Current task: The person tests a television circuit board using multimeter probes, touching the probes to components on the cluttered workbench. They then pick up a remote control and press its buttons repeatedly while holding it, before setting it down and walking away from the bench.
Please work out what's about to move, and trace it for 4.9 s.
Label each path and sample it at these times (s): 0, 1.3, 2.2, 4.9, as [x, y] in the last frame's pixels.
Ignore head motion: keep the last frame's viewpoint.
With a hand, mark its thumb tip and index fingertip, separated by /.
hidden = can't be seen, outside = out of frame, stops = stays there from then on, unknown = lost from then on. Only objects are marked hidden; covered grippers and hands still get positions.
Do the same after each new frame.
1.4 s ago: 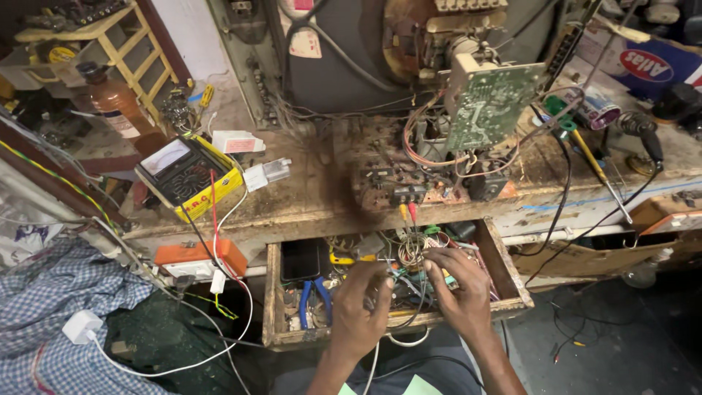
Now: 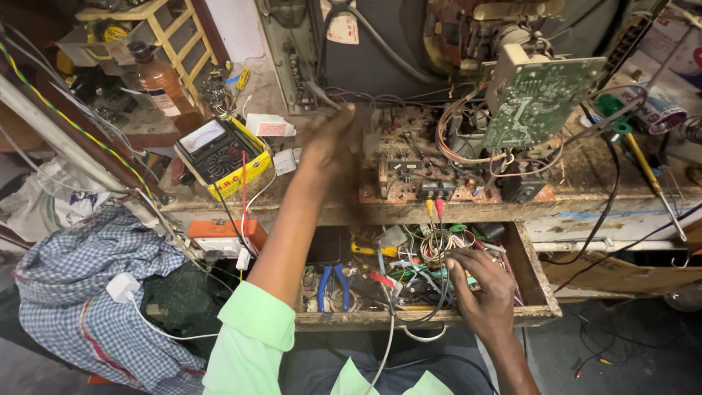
small white charger with clear end: [286, 161] [285, 161] [279, 148] [279, 148]
left hand: [351, 109]/[348, 111] [335, 161]/[334, 144] [335, 154]/[325, 142] [343, 136]/[339, 123]
right hand: [452, 261]/[450, 254] [450, 265]/[447, 258] [447, 262]/[448, 255] outside

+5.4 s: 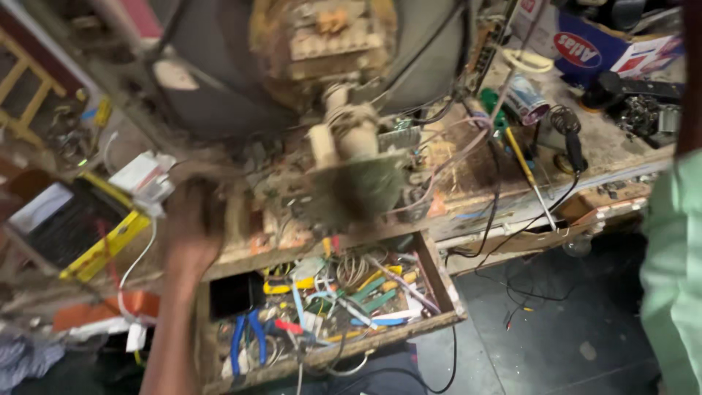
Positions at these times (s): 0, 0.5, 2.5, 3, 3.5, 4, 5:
black remote control: hidden [526, 298] hidden hidden [36, 128] hidden hidden
left hand: [219, 200]/[211, 186] [251, 313]/[257, 288] [177, 103]/[193, 96] [167, 88]/[175, 87] [36, 136]/[21, 123] [264, 199]/[258, 209] [302, 174]/[296, 172]

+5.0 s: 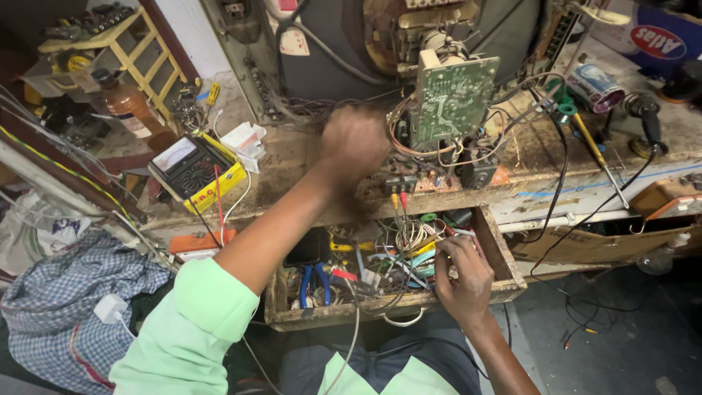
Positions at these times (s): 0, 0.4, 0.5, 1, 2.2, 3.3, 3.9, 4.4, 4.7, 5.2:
black remote control: hidden hidden hidden [380, 126] [351, 156] [372, 135] [382, 128] [366, 143] [359, 139] [357, 141]
left hand: [378, 138]/[372, 137] [380, 136]/[374, 139] [376, 138]/[371, 138] [370, 136]/[365, 131] [331, 150]/[354, 156] [366, 126]/[353, 145] [378, 122]/[358, 147] [360, 163]/[347, 131] [340, 173]/[335, 148] [327, 186]/[325, 151]
right hand: [441, 251]/[441, 243] [442, 252]/[443, 244] [442, 252]/[442, 246] [441, 251]/[440, 243] [360, 184]/[362, 167] [368, 144]/[352, 136] [382, 133]/[361, 133] [375, 134]/[363, 129] [379, 135]/[361, 132] [372, 139]/[357, 133]

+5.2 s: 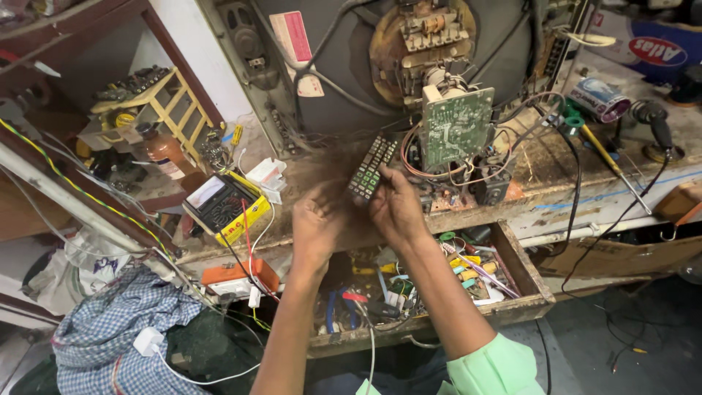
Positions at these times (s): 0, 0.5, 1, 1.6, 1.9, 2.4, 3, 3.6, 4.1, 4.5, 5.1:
left hand: [347, 211]/[343, 179] [381, 208]/[356, 172] [382, 194]/[356, 163] [381, 191]/[354, 162] [378, 196]/[350, 169] [381, 202]/[353, 174] [390, 206]/[372, 187] [389, 209]/[375, 191] [376, 202]/[353, 179] stops
right hand: [386, 165]/[372, 161] [394, 163]/[380, 168] [396, 159]/[391, 161] [405, 156]/[390, 153] [401, 160]/[389, 160] [399, 162]/[391, 161] [396, 161]/[385, 162] [395, 158]/[385, 162] [397, 168]/[384, 162] [398, 171]/[395, 171] [395, 171]/[385, 166]

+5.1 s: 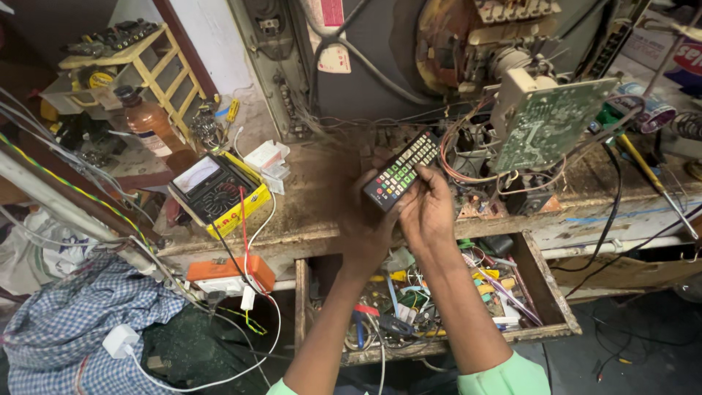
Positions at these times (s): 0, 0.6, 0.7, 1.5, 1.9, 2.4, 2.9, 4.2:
left hand: [400, 204]/[371, 175] [402, 205]/[372, 176] [402, 206]/[373, 176] [410, 213]/[380, 180] stops

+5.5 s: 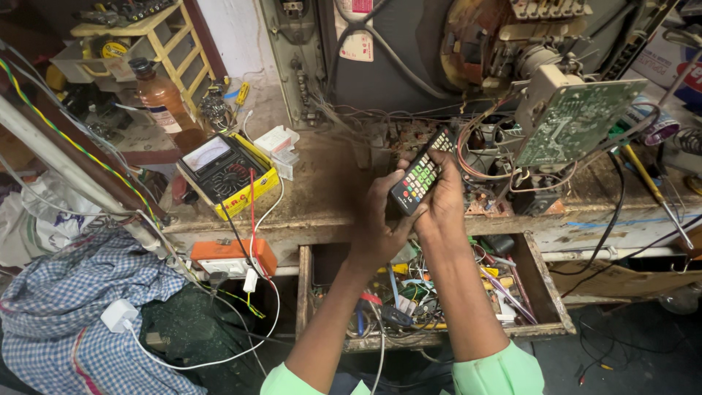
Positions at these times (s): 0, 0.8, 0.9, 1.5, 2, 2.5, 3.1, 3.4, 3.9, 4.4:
left hand: [424, 208]/[400, 173] [424, 209]/[399, 175] [424, 209]/[399, 175] [423, 208]/[398, 174] [412, 203]/[386, 170] [414, 204]/[389, 170] [415, 206]/[393, 172] [419, 206]/[396, 174] stops
right hand: [436, 152]/[427, 153] [434, 152]/[423, 153] [435, 152]/[423, 153] [438, 153]/[424, 152] [436, 165]/[414, 147] [436, 165]/[415, 148] [440, 161]/[413, 149] [434, 156]/[420, 151] [434, 156]/[420, 152] [432, 153]/[425, 154]

